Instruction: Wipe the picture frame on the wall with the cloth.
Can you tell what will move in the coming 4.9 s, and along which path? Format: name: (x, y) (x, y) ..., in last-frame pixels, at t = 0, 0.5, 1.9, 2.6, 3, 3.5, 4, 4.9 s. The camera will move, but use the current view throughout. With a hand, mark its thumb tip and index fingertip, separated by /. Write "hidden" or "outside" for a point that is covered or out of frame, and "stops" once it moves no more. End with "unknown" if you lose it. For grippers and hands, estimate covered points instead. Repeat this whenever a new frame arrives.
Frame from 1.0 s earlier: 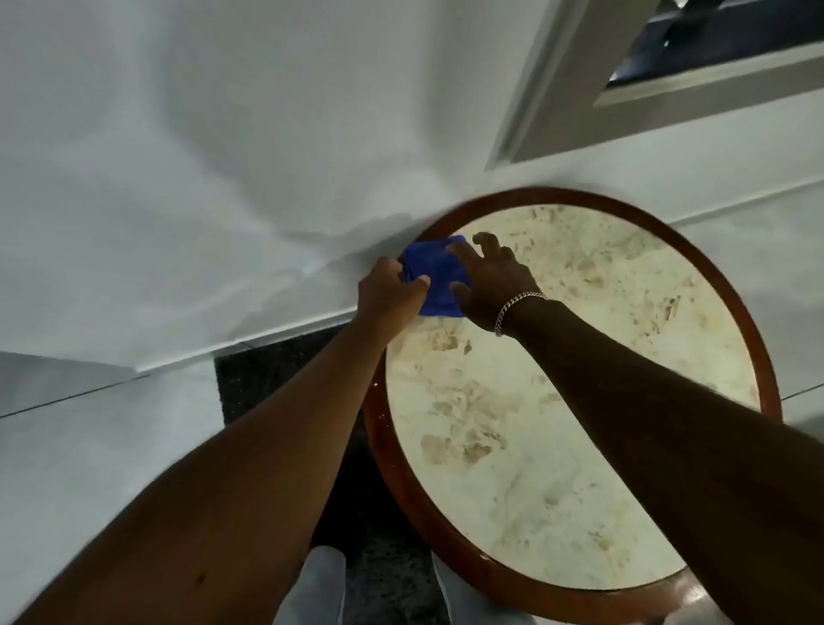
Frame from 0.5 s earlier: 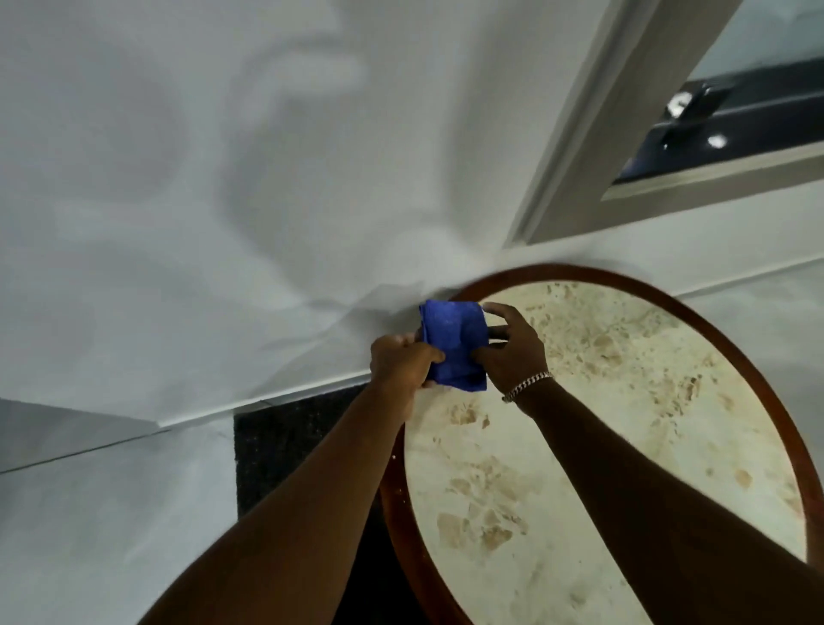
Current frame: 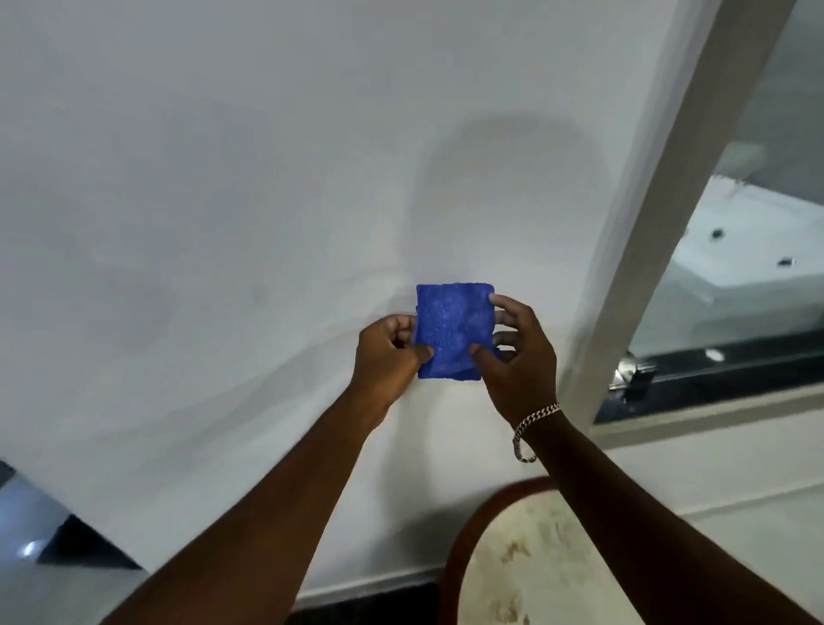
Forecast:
blue cloth: (455, 330) outside outside outside outside outside outside outside
left hand: (431, 347)/(431, 326) outside outside outside outside outside outside outside
right hand: (474, 349)/(490, 302) outside outside outside outside outside outside outside

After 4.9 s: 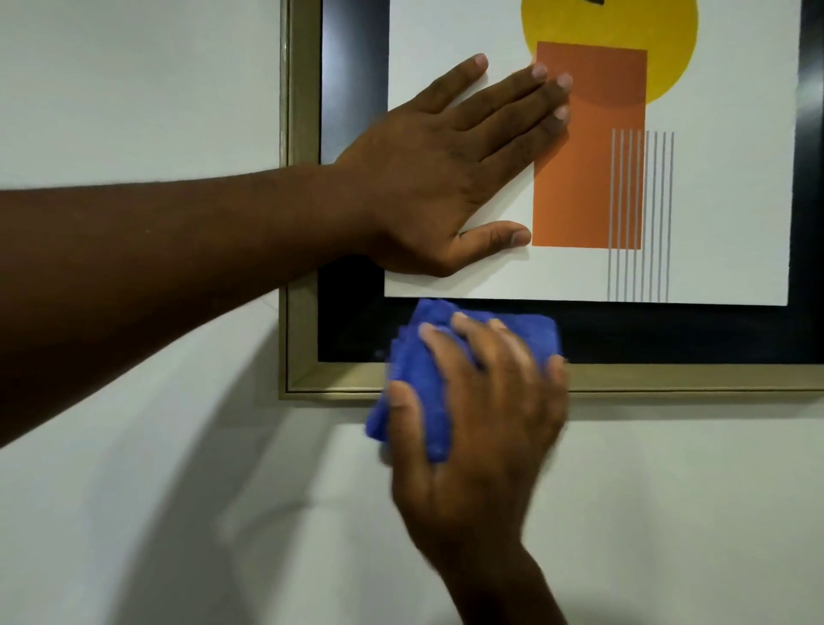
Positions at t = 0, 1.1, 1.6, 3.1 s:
blue cloth: (463, 371) (408, 365) (515, 379) outside
left hand: (530, 221)/(562, 89) (503, 238)/(545, 117) (493, 237)/(536, 125) outside
right hand: (418, 374)/(447, 327) (332, 378)/(354, 351) (480, 395)/(480, 363) outside

